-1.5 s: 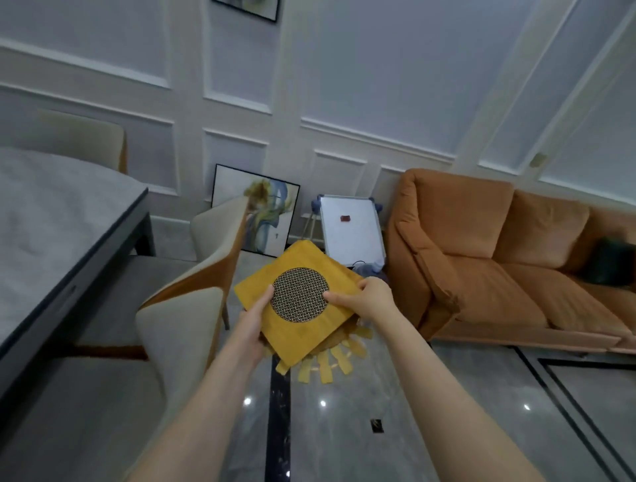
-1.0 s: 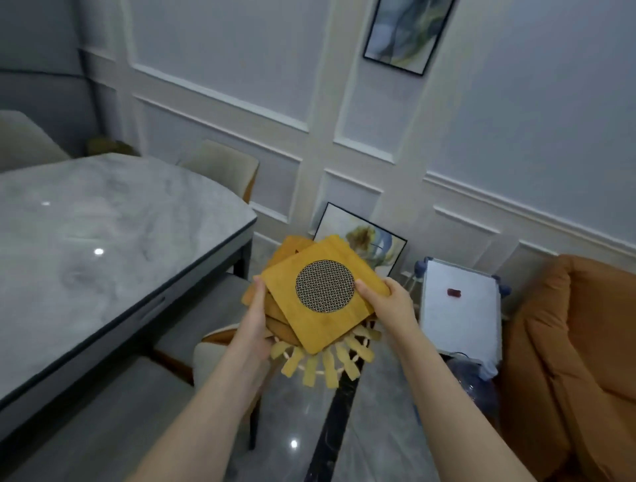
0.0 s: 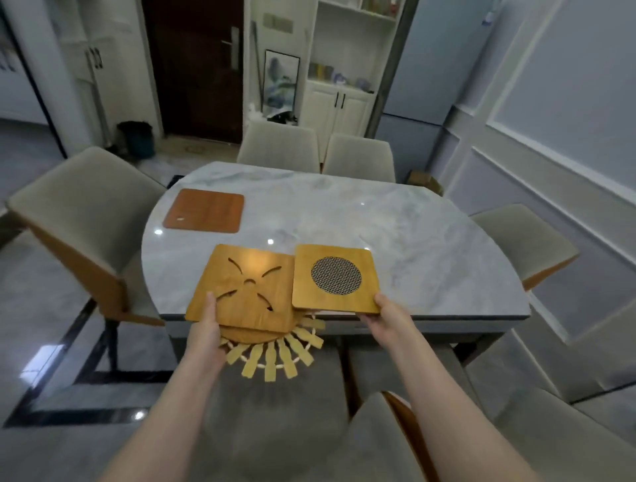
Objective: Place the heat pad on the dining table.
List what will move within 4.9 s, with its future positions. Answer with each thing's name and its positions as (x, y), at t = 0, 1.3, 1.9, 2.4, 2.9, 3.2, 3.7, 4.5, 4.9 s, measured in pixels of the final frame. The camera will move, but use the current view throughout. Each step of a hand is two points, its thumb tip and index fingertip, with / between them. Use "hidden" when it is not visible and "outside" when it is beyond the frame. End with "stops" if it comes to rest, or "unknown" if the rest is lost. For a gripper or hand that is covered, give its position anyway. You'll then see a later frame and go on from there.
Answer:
yellow square trivet with mesh center: (336, 276) (287, 281) (285, 278) (279, 278) stops
square bamboo trivet with petal cutouts: (248, 284) (222, 256) (229, 259) (240, 257) (326, 256) (417, 276) (611, 318) (526, 274) (488, 263)
round smiley-face wooden trivet: (253, 335) (224, 315) (228, 318) (236, 317) (313, 321) (376, 337) (496, 349) (418, 282) (395, 252)
sunburst slatted bamboo trivet: (273, 353) (241, 323) (246, 326) (256, 327) (327, 338) (392, 357) (512, 379) (436, 318) (416, 283)
left hand: (213, 290)/(218, 305) (186, 284)/(185, 301) (192, 287)/(189, 306) (203, 285)/(202, 302) (285, 277)/(280, 288) (353, 285)/(343, 294) (485, 322)/(465, 319) (411, 287)/(392, 285) (393, 261)/(376, 259)
right hand: (372, 295)/(365, 293) (293, 301)/(294, 284) (289, 297)/(292, 281) (299, 284)/(298, 278) (341, 276)/(350, 282) (402, 291)/(420, 295) (522, 307)/(521, 315) (489, 300)/(483, 300) (448, 295)/(444, 295)

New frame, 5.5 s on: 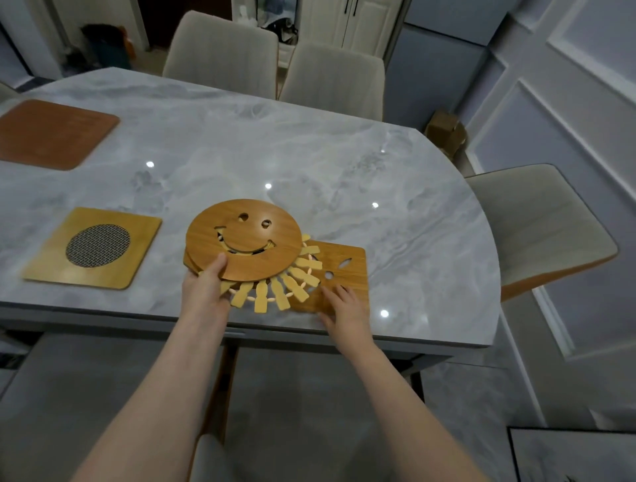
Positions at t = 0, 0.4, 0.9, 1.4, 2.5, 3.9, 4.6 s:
round smiley-face wooden trivet: (244, 238) (249, 237) (247, 235) (244, 235) (383, 296) outside outside
sunburst slatted bamboo trivet: (273, 287) (275, 287) (275, 286) (273, 284) (384, 353) outside (607, 171)
octagonal wooden trivet with mesh center: hidden hidden hidden hidden hidden outside (575, 137)
left hand: (225, 254)/(213, 250) (229, 252)/(215, 248) (227, 251)/(215, 248) (225, 250)/(211, 246) (349, 292)/(332, 279) outside (586, 139)/(573, 144)
right hand: (319, 310)/(323, 287) (326, 304)/(327, 280) (327, 308)/(327, 283) (327, 308)/(328, 284) (463, 313)/(439, 315) outside (633, 129)/(620, 133)

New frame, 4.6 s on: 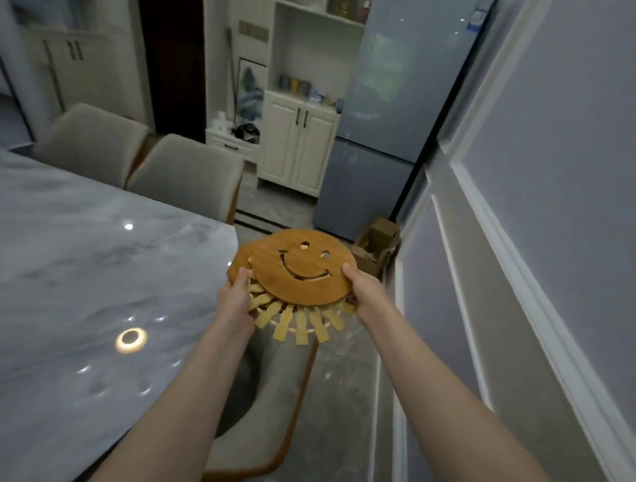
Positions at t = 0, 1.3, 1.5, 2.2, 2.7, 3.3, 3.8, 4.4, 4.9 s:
round smiley-face wooden trivet: (303, 265) (156, 294) (155, 309) (147, 319) (146, 319) (138, 327) stops
sunburst slatted bamboo trivet: (300, 318) (76, 359) (74, 353) (75, 327) (75, 331) (79, 335) (154, 272) (262, 194) (275, 154)
octagonal wooden trivet with mesh center: (238, 263) (21, 393) (19, 389) (26, 354) (26, 356) (27, 362) (111, 281) (237, 190) (255, 147)
left hand: (244, 268)/(255, 272) (23, 415)/(21, 423) (16, 411)/(18, 414) (18, 376)/(25, 375) (21, 381)/(27, 377) (27, 384)/(28, 383) (108, 297)/(110, 294) (237, 196)/(234, 201) (256, 153)/(254, 155)
right hand: (343, 265)/(339, 268) (180, 262)/(181, 273) (173, 274)/(173, 284) (160, 336)/(134, 310) (168, 334)/(137, 312) (170, 335)/(136, 315) (191, 250)/(187, 264) (272, 186)/(271, 189) (283, 148)/(281, 151)

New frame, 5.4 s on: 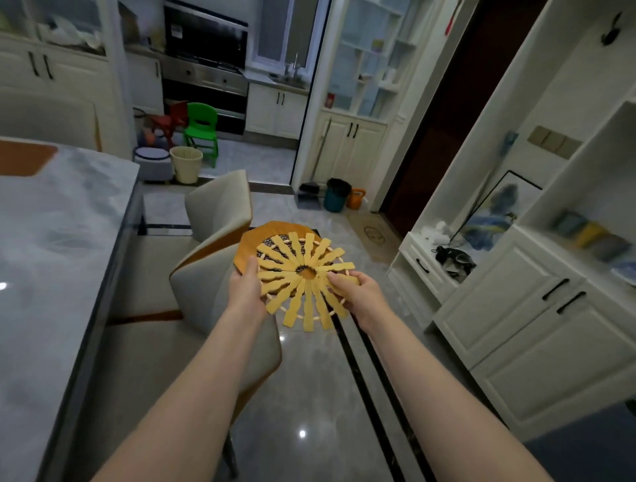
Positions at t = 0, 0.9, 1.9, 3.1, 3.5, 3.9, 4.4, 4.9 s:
sunburst slatted bamboo trivet: (306, 273) (197, 219) (2, 329) (1, 333) (7, 333) stops
octagonal wooden trivet with mesh center: (270, 246) (157, 216) outside outside outside outside (57, 211) (112, 174)
left hand: (256, 258)/(264, 260) (157, 227)/(158, 230) outside outside outside outside (52, 221)/(32, 227) (116, 183)/(101, 193)
right hand: (326, 276)/(333, 274) (215, 210)/(216, 206) (20, 303)/(14, 307) (23, 338)/outside (21, 342)/outside (6, 280)/(10, 299) (88, 196)/(84, 200) (134, 162)/(125, 165)

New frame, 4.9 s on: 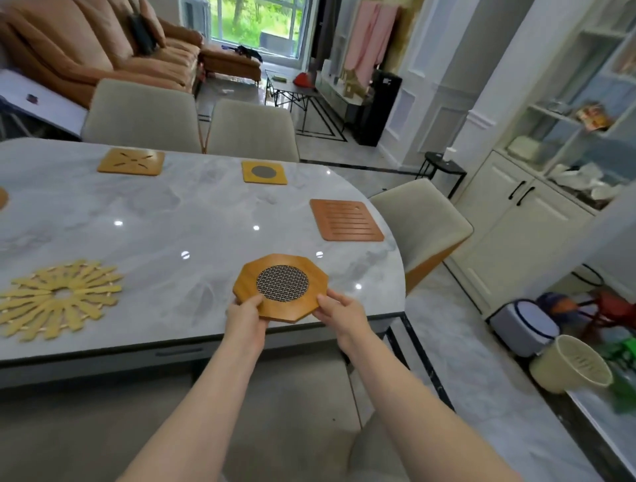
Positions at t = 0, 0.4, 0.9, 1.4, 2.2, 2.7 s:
left hand: (263, 295)/(254, 288) (276, 303)/(263, 291) (272, 295)/(263, 285) (289, 309)/(257, 280) (283, 307)/(259, 280) (280, 305)/(261, 283)
right hand: (318, 298)/(321, 292) (317, 302)/(322, 299) (306, 295)/(313, 295) (298, 293)/(318, 276) stops

